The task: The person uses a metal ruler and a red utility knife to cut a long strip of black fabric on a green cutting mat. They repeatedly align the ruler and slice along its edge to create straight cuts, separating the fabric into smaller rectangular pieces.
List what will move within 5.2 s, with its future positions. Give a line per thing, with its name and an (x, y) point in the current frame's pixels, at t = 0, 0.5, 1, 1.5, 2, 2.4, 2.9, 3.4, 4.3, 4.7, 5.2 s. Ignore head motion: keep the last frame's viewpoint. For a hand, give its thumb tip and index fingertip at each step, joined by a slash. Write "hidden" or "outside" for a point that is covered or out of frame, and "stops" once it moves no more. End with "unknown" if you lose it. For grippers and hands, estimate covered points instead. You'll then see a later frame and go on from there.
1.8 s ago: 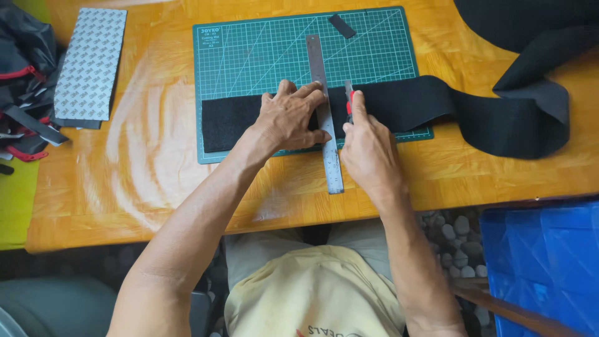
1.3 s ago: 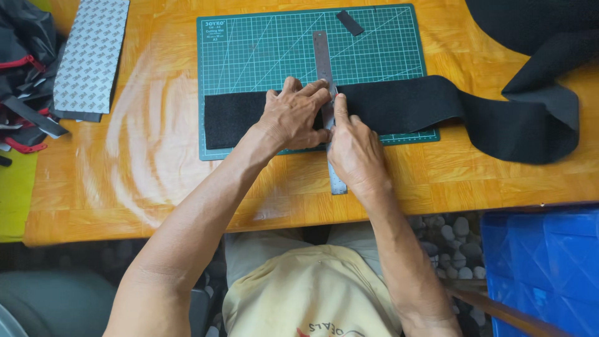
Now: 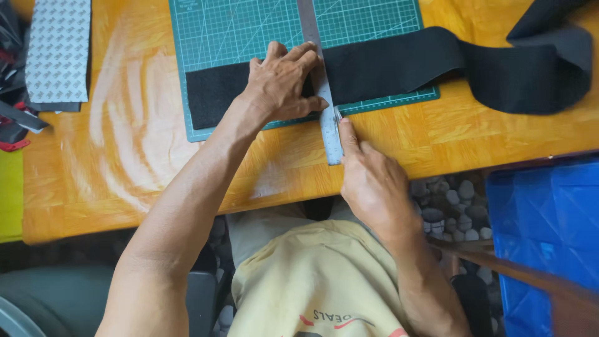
red utility knife: (344, 131) (372, 30) (378, 51) (413, 4) (337, 76) (332, 72) (332, 74) (330, 71) (330, 84) stops
long black fabric strip: (465, 64) (463, 59) (455, 113) (466, 91) stops
right hand: (348, 161)/(346, 120) (369, 53)/(380, 36) (372, 81)/(383, 71) (400, 35)/(423, 13) (334, 93)/(339, 54) (326, 90)/(335, 54) (330, 93)/(335, 60) (326, 98)/(329, 62) (333, 114)/(330, 75) (338, 112)/(331, 73) (325, 109)/(330, 75)

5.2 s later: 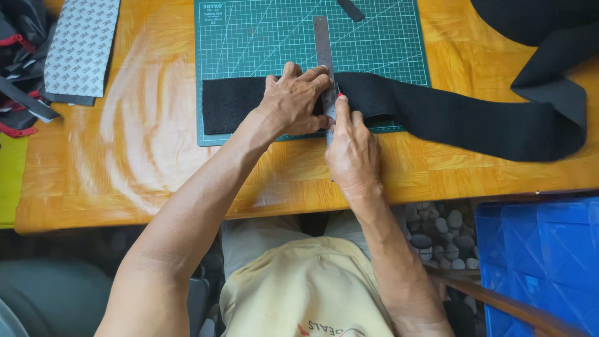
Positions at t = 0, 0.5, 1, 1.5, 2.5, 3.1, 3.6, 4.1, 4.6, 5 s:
red utility knife: (343, 107) (345, 109) (346, 121) (347, 129) (348, 140) (355, 118) (339, 90) (342, 104) (345, 129) (345, 142)
right hand: (334, 129)/(341, 98) (339, 130)/(346, 96) (342, 148)/(347, 111) (339, 152)/(348, 118) (342, 168)/(350, 130) (353, 145)/(364, 105) (337, 108)/(342, 76) (343, 132)/(342, 92) (352, 165)/(345, 119) (353, 179)/(346, 134)

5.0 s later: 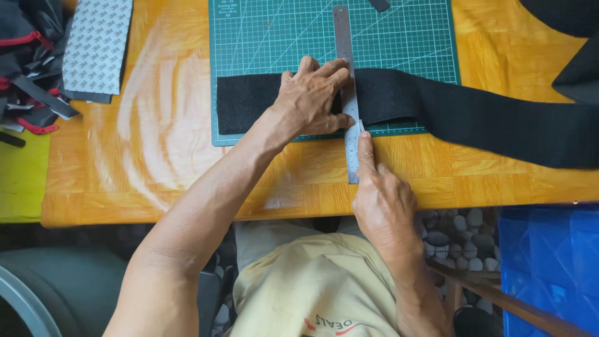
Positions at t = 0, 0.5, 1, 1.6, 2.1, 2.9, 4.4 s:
red utility knife: (365, 143) (384, 141) (360, 91) (366, 140) (401, 146) (388, 58) (358, 88)
long black fabric strip: (494, 122) (494, 122) (494, 122) (494, 122) (494, 122) (496, 94) (509, 87)
right hand: (372, 183)/(366, 135) (384, 173)/(389, 121) (356, 109)/(363, 74) (366, 172)/(369, 130) (389, 170)/(412, 130) (377, 83)/(396, 70) (357, 118)/(360, 79)

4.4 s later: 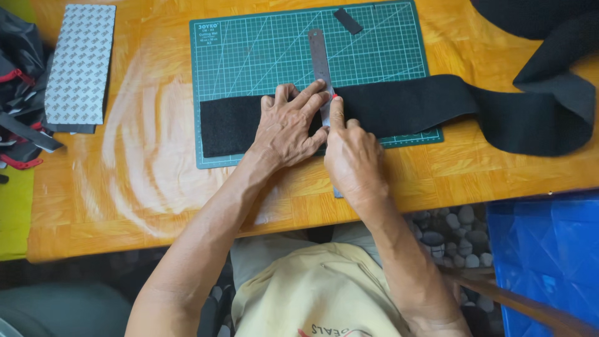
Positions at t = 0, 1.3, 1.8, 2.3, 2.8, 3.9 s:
red utility knife: (336, 109) (339, 112) (346, 140) (394, 73) (400, 70) (418, 63)
right hand: (337, 137)/(337, 101) (337, 144)/(339, 106) (356, 166)/(352, 130) (390, 93)/(402, 81) (396, 92)/(411, 85) (409, 88)/(421, 80)

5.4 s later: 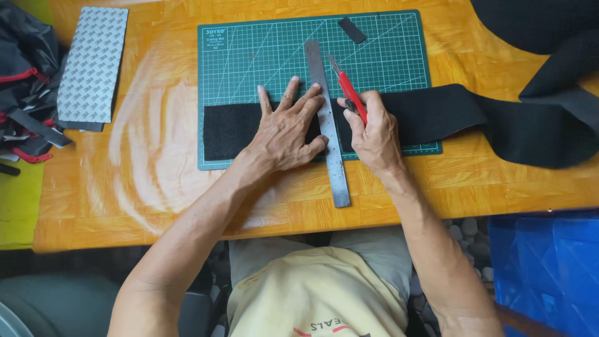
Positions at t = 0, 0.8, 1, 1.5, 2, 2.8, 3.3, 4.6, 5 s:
red utility knife: (351, 92) (355, 91) (357, 90) (354, 95) (346, 102) stops

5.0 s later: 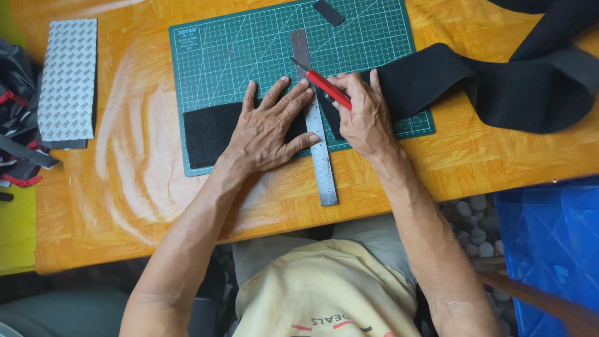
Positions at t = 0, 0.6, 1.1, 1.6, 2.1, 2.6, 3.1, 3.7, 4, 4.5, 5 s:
red utility knife: (328, 88) (336, 82) (326, 107) (322, 113) (325, 115) (321, 113) (321, 125) (343, 76) (345, 61) (340, 54) (372, 61)
long black fabric strip: (467, 77) (469, 86) (465, 92) (465, 92) (465, 92) (465, 92) (465, 92) (470, 91) (457, 80) (440, 63) (439, 62)
right hand: (331, 100)/(331, 84) (340, 98)/(339, 78) (328, 128)/(332, 95) (320, 141)/(320, 101) (330, 144)/(332, 105) (320, 137)/(319, 103) (324, 158)/(321, 112) (341, 94)/(354, 85) (334, 80)/(358, 70) (332, 73)/(356, 53) (349, 85)/(379, 59)

